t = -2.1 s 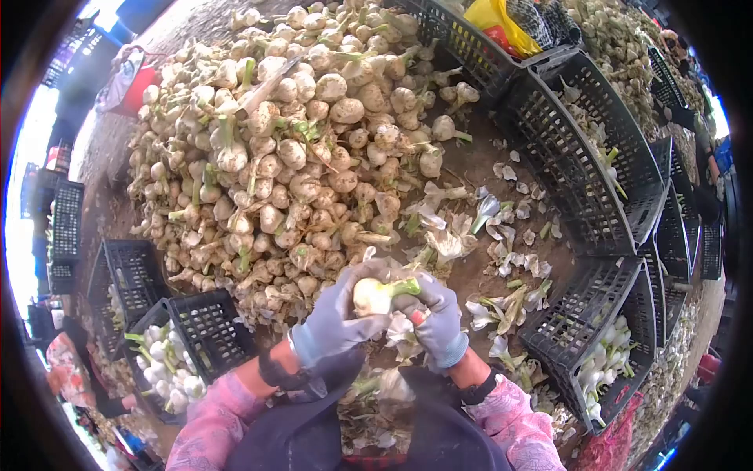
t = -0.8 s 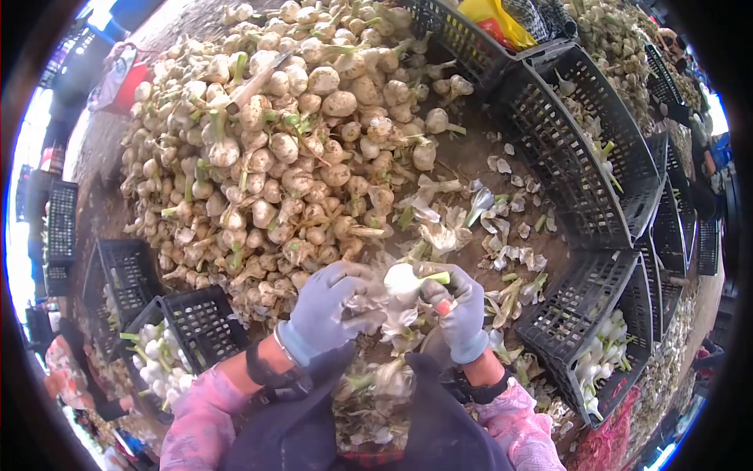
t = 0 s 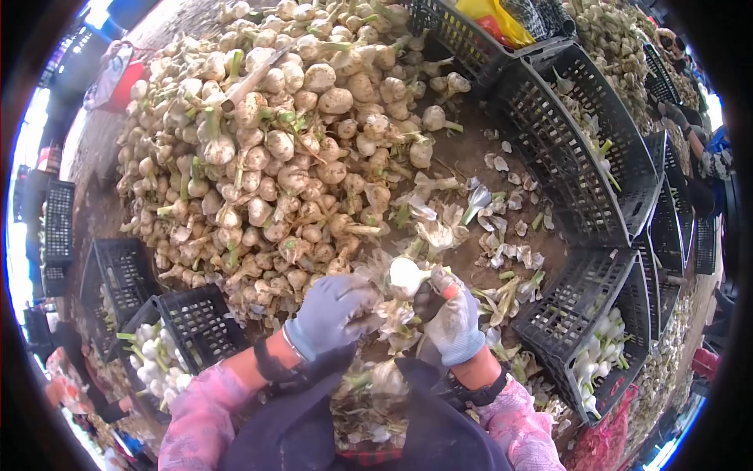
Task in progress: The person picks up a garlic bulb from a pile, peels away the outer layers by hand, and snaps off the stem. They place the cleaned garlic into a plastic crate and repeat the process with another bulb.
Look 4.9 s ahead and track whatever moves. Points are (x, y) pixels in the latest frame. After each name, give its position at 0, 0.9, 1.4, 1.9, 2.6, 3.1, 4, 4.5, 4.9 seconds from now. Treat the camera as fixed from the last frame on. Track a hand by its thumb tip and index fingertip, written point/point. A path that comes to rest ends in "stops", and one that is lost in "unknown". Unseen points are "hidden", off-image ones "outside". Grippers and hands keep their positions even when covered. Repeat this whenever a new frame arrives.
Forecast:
garlic bulb with short green stem: (406, 277) (392, 284) (385, 280) (398, 278) (383, 280) (379, 274) (590, 319) hidden hidden
garlic bulb with long green stem: (339, 224) (339, 224) (339, 224) (339, 224) (339, 224) (339, 224) (339, 224) (350, 231) (378, 282)
left hand: (371, 317)/(377, 295) (368, 302)/(364, 294) (367, 288)/(358, 290) (338, 276)/(337, 275) (342, 273)/(341, 272) (362, 295)/(358, 277) (346, 260)/(349, 233) (353, 246)/(356, 232) (395, 305)/(385, 248)
right hand: (440, 271)/(431, 276) (405, 308)/(407, 298) (419, 287)/(410, 288) (431, 282)/(425, 282) (414, 283)/(397, 286) (412, 291)/(398, 289) (581, 306)/(578, 315) (395, 273)/(397, 262) (417, 269)/(406, 271)

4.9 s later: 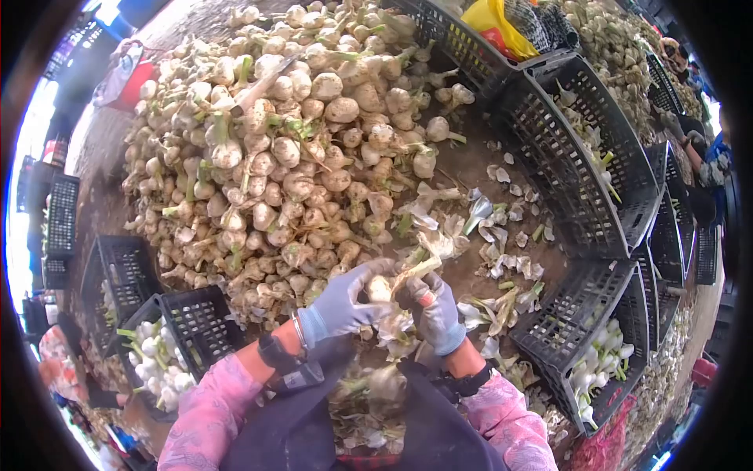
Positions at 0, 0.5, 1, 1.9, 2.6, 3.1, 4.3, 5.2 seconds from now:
garlic bulb with long green stem: (379, 288) (375, 292) (371, 305) (373, 300) (366, 314) (363, 306) (362, 301) (356, 295)
left hand: (394, 311)/(386, 256) (391, 315)/(383, 263) (365, 304)/(386, 281) (393, 324)/(379, 259) (368, 328)/(389, 282) (377, 326)/(371, 290) (367, 325)/(370, 279) (368, 307)/(357, 263)
right hand: (417, 277)/(406, 279) (401, 288)/(396, 285) (399, 301)/(409, 297) (390, 303)/(387, 283) (393, 307)/(397, 293) (392, 301)/(396, 289) (420, 286)/(421, 275) (385, 295)/(382, 287)

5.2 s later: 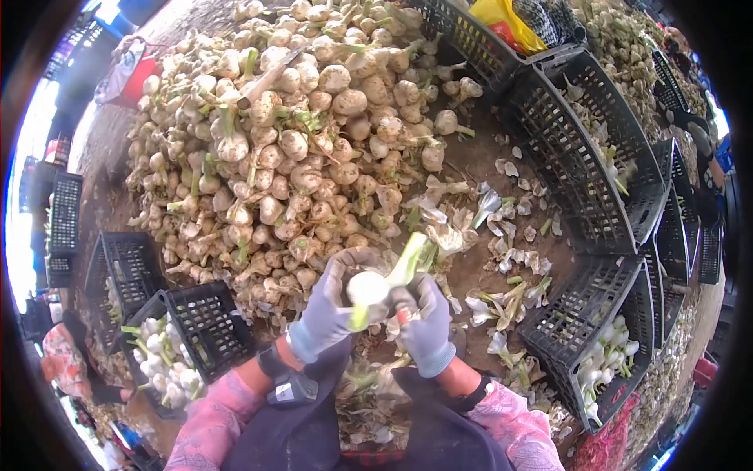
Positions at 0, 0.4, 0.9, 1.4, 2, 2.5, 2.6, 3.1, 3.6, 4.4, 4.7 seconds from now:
garlic bulb with long green stem: (367, 290) (343, 276) (336, 273) (325, 279) (307, 255) (295, 258) (295, 258) (294, 260) (357, 291) hidden hidden
left hand: (380, 302)/(368, 257) (320, 263)/(341, 248) (316, 250)/(339, 244) (305, 254)/(329, 249) (285, 257)/(298, 246) (291, 261)/(287, 252) (291, 261)/(282, 250) (292, 263)/(282, 250) (351, 298)/(343, 279) (391, 284)/(380, 253) (385, 308)/(370, 255)
right hand: (397, 290)/(393, 281) (431, 278)/(429, 268) (351, 313)/(361, 299) (337, 303)/(342, 292) (308, 282)/(325, 263) (302, 283)/(301, 259) (311, 277)/(305, 258) (307, 278)/(308, 265) (408, 262)/(377, 260) (388, 282)/(390, 263) (394, 282)/(385, 271)

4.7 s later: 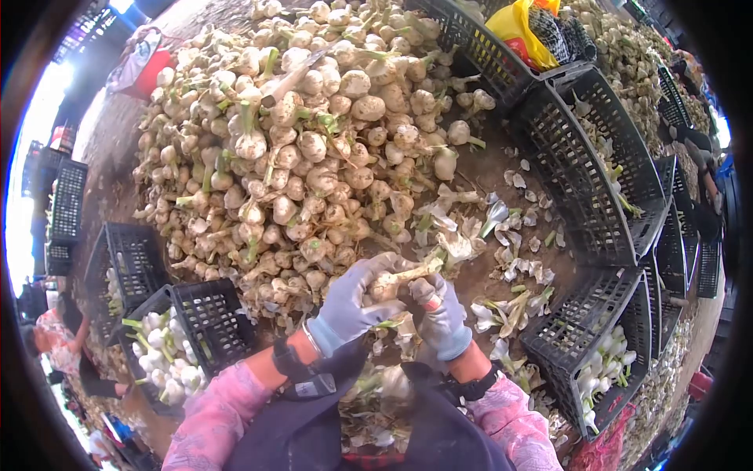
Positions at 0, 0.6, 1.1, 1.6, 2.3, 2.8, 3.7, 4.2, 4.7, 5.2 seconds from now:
garlic bulb with slender stem: (384, 286) (384, 288) (387, 282) (389, 317) (410, 294) (411, 299) (535, 323) (437, 312) hidden hidden
small garlic bulb with stem: (394, 221) (394, 221) (394, 221) (394, 221) (394, 221) (394, 221) (394, 221) (394, 221) (394, 221) (369, 277)
left hand: (401, 310)/(388, 258) (405, 307)/(390, 259) (397, 304)/(390, 249) (378, 333)/(400, 302) (401, 318)/(404, 272) (390, 298)/(391, 289) (319, 258)/(327, 254) (422, 300)/(416, 292) (350, 264)/(354, 272) (386, 297)/(376, 255)
right hand: (412, 285)/(401, 274) (404, 289)/(399, 281) (409, 299)/(408, 277) (428, 286)/(428, 272) (417, 311)/(407, 272) (398, 323)/(410, 285) (562, 323)/(537, 271) (473, 321)/(433, 286) (401, 234)/(403, 208) (406, 272)/(394, 253)

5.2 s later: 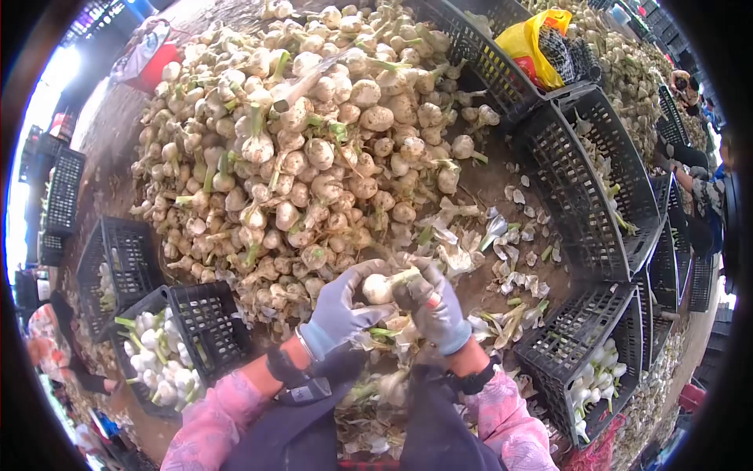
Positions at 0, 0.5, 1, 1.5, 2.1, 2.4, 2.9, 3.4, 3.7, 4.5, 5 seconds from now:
small garlic bulb with stem: (378, 288) (388, 297) (381, 305) (386, 305) (414, 322) (411, 323) (434, 298) (626, 382) hidden hidden hidden
garlic bulb with thick green stem: (404, 213) (404, 213) (404, 213) (404, 213) (404, 213) (404, 213) (404, 213) (404, 213) (407, 213) (382, 295) (375, 298)
left hand: (392, 309)/(382, 266) (400, 319)/(390, 274) (381, 311)/(397, 285) (403, 326)/(393, 287) (400, 330)/(414, 291) (408, 335)/(405, 312) (371, 361)/(382, 349) (386, 336)/(379, 323) (389, 312)/(384, 294) (388, 312)/(387, 260) (393, 309)/(393, 270)
right hand: (413, 285)/(401, 265) (406, 296)/(399, 278) (411, 304)/(405, 281) (417, 289)/(415, 277) (421, 329)/(420, 303) (424, 337)/(412, 311) (461, 289)/(454, 284) (460, 247)/(461, 230) (415, 221)/(410, 203) (400, 284)/(392, 281) (397, 302)/(400, 284)

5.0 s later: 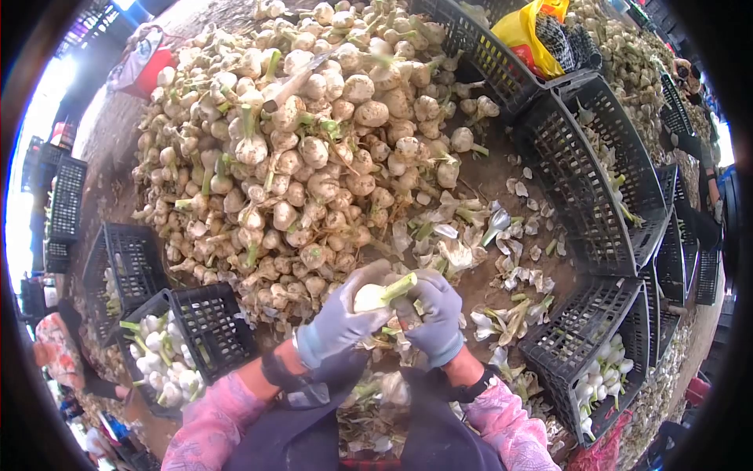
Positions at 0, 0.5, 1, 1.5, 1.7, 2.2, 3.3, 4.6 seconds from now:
garlic bulb with thick green stem: (369, 299) (372, 323) (371, 283) (420, 316) (428, 286) (620, 367) hidden hidden
garlic bulb with stubby stem: hidden hidden hidden hidden hidden hidden (365, 283) (375, 309)
left hand: (387, 310)/(388, 269) (368, 302)/(396, 302) (363, 277)/(367, 265) (401, 353)/(409, 348) (394, 349)/(402, 340) (370, 364)/(370, 352) (390, 312)/(371, 256) (367, 308)/(394, 297)
right hand: (392, 303)/(394, 285) (413, 305)/(409, 293) (385, 308)/(382, 295) (435, 286)/(427, 289) (459, 274)/(450, 276) (602, 309)/(584, 325) (458, 256)/(452, 249) (444, 274)/(442, 252)

